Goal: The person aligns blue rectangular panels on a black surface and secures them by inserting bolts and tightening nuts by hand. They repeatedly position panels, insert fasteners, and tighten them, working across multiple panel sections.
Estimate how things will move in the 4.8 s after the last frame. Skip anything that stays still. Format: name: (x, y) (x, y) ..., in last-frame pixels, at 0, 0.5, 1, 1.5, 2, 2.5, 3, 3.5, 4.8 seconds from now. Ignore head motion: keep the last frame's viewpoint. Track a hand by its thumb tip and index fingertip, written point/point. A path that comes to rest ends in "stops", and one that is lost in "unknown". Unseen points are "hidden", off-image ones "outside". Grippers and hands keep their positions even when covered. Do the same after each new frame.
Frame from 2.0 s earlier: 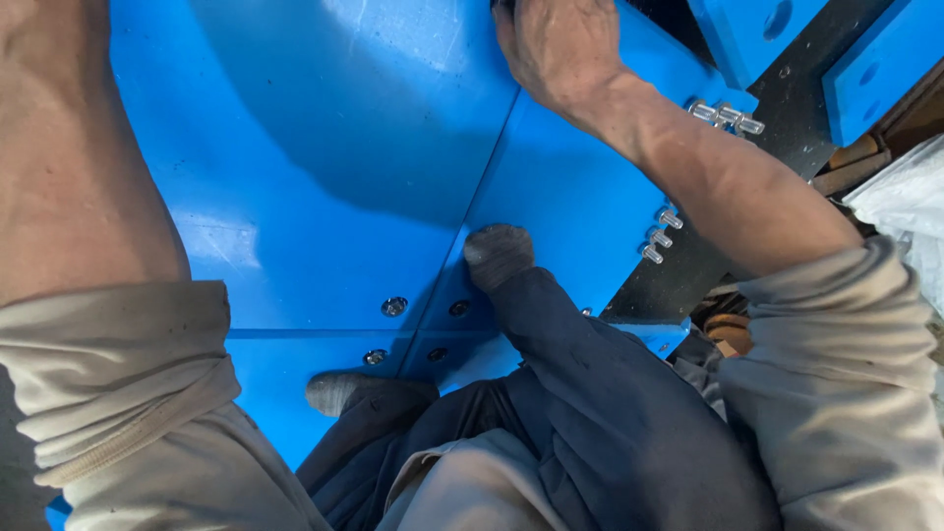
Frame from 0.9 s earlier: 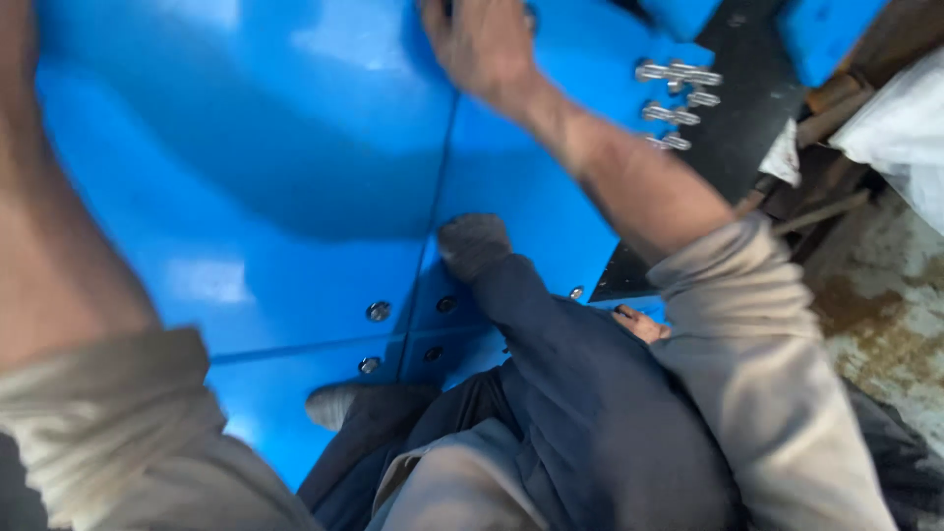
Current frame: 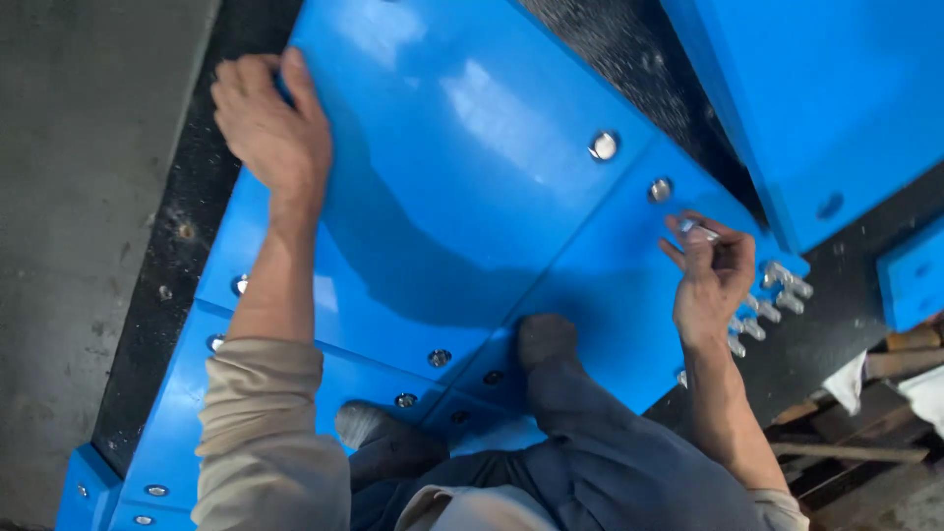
silver hex bolt: (698, 232) outside outside outside outside outside outside outside hidden
right hand: (704, 228)/(711, 222) (478, 16)/outside outside outside outside outside outside outside outside

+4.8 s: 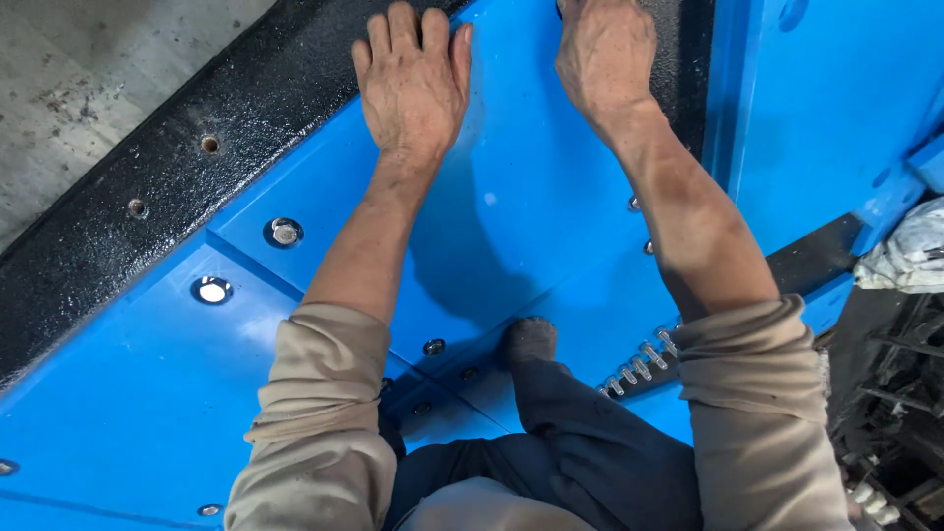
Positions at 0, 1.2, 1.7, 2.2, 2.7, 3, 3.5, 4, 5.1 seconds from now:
left hand: (468, 26)/(439, 33) (463, 24)/(435, 33) (467, 25)/(437, 34) (464, 25)/(437, 33) (464, 28)/(438, 34) (465, 25)/(439, 31) (463, 25)/(436, 34) (465, 17)/(438, 26) (450, 43)/(428, 22)
right hand: (576, 14)/(577, 8) (575, 10)/outside (575, 10)/outside (588, 7)/outside (572, 19)/outside (579, 14)/(576, 19) (608, 10)/outside outside/(586, 1) (636, 213)/(650, 199)

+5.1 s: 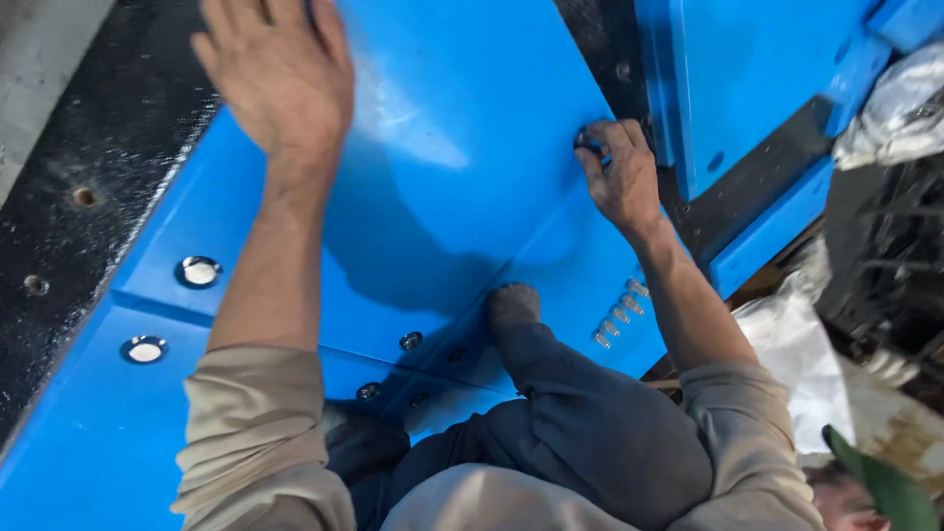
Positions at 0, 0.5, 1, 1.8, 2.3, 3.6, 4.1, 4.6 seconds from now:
right hand: (578, 154)/(589, 135) (587, 154)/(606, 143) (580, 157)/(598, 149) (639, 297)/(652, 285) (635, 274)/(650, 257) (810, 114)/(842, 100) unknown

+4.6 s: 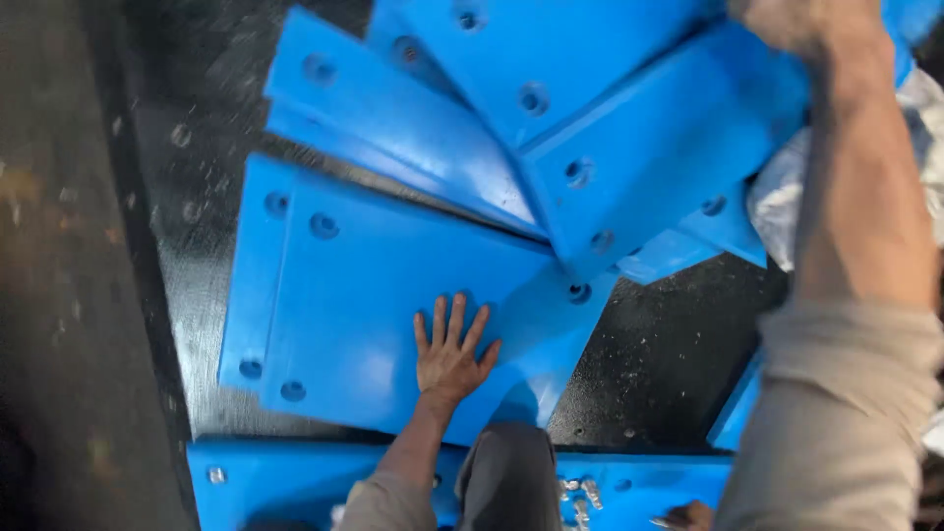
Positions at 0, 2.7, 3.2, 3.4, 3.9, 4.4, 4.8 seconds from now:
silver hex bolt: hidden hidden hidden hidden (488, 473) outside outside

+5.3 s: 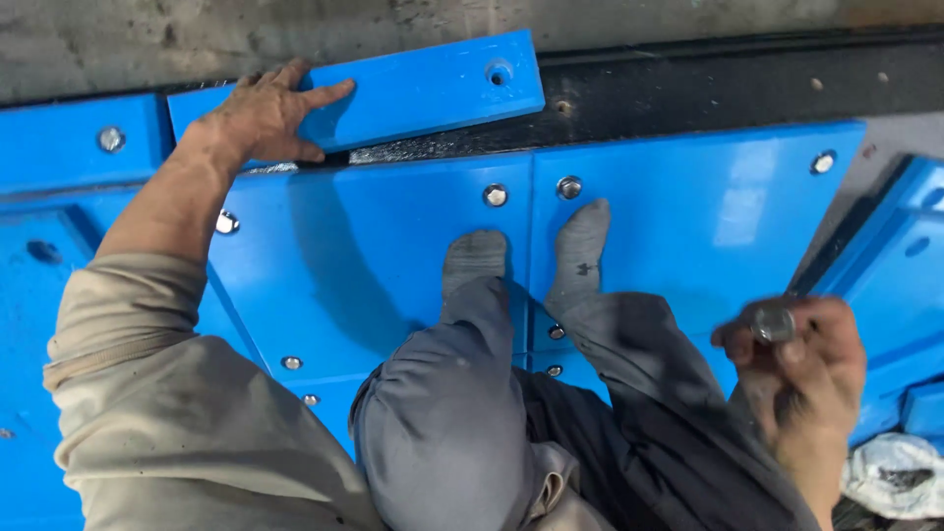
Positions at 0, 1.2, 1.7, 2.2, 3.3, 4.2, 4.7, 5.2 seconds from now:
narrow blue panel: (358, 103) (355, 103) (338, 114) (340, 117) (341, 120) (353, 116) stops
silver hex bolt: (773, 324) (574, 80) (515, 94) (493, 93) (484, 95) (498, 96) stops
left hand: (323, 162)/(346, 84) (368, 103)/(330, 58) (367, 111)/(330, 78) (363, 110)/(331, 79) (367, 109)/(336, 77) (384, 161)/(341, 66) (387, 168)/(355, 77) (389, 166)/(355, 75)
right hand: (789, 348)/(782, 337) (570, 90)/(577, 66) (515, 100)/(517, 75) (492, 104)/(491, 82) (491, 103)/(483, 88) (496, 103)/(501, 94) (502, 107)/(511, 92) (499, 108)/(517, 95)

